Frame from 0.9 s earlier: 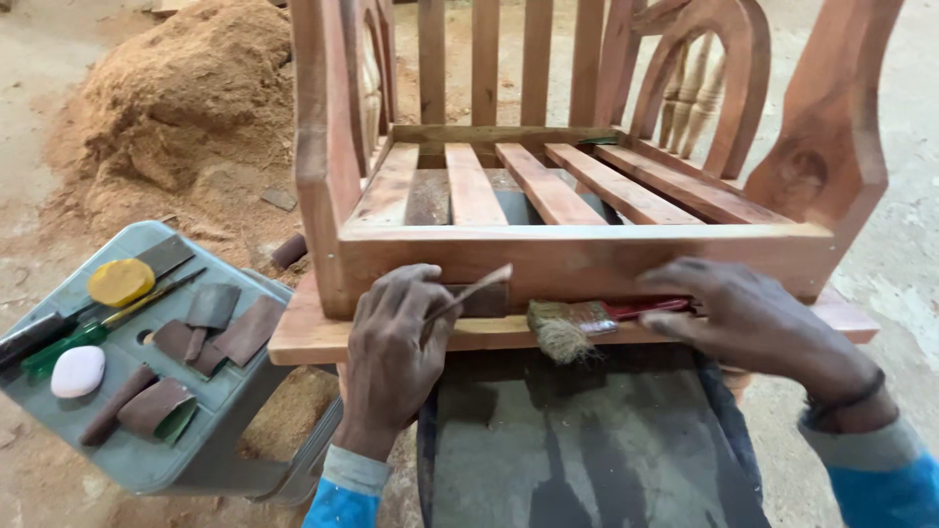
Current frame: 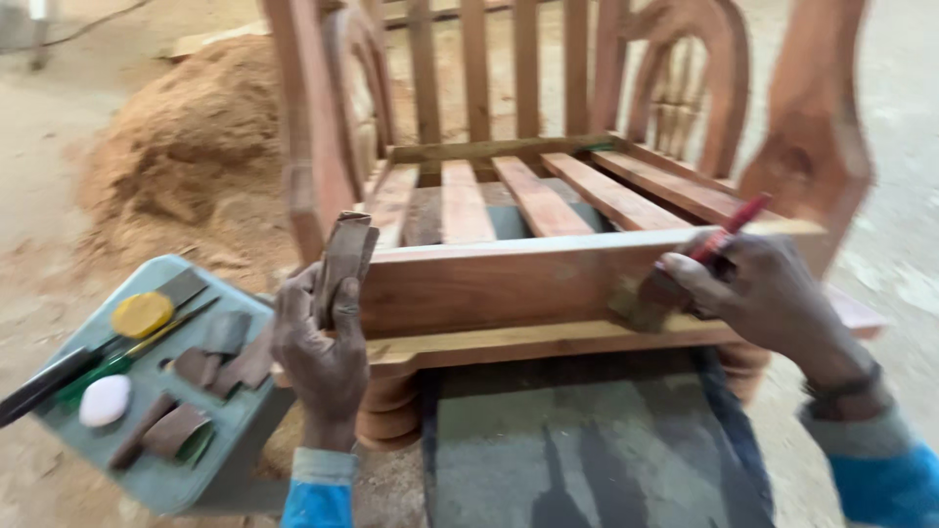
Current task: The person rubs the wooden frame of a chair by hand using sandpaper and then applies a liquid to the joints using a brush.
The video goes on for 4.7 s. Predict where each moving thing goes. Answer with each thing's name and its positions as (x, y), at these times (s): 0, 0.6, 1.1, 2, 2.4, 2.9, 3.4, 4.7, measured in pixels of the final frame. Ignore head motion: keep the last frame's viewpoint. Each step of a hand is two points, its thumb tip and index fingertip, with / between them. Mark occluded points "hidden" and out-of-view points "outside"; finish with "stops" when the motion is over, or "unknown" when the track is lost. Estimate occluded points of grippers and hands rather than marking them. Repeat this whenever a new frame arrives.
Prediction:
red-handled paintbrush: (687, 273) (344, 213) (349, 189) (338, 320) (300, 299) (309, 300) (327, 304) hidden
folded brown sandpaper: (345, 261) (256, 289) (263, 281) (230, 316) (213, 327) (208, 333) (208, 332) (264, 307)
left hand: (351, 277)/(332, 269) (273, 298)/(262, 301) (275, 301)/(260, 298) (243, 318)/(237, 312) (226, 330)/(210, 314) (221, 334)/(205, 321) (228, 331)/(211, 323) (275, 304)/(264, 314)
right hand: (671, 269)/(694, 275) (323, 195)/(348, 203) (329, 202)/(350, 209) (342, 331)/(287, 324) (292, 322)/(267, 316) (299, 327)/(315, 327) (321, 321)/(306, 303) unknown

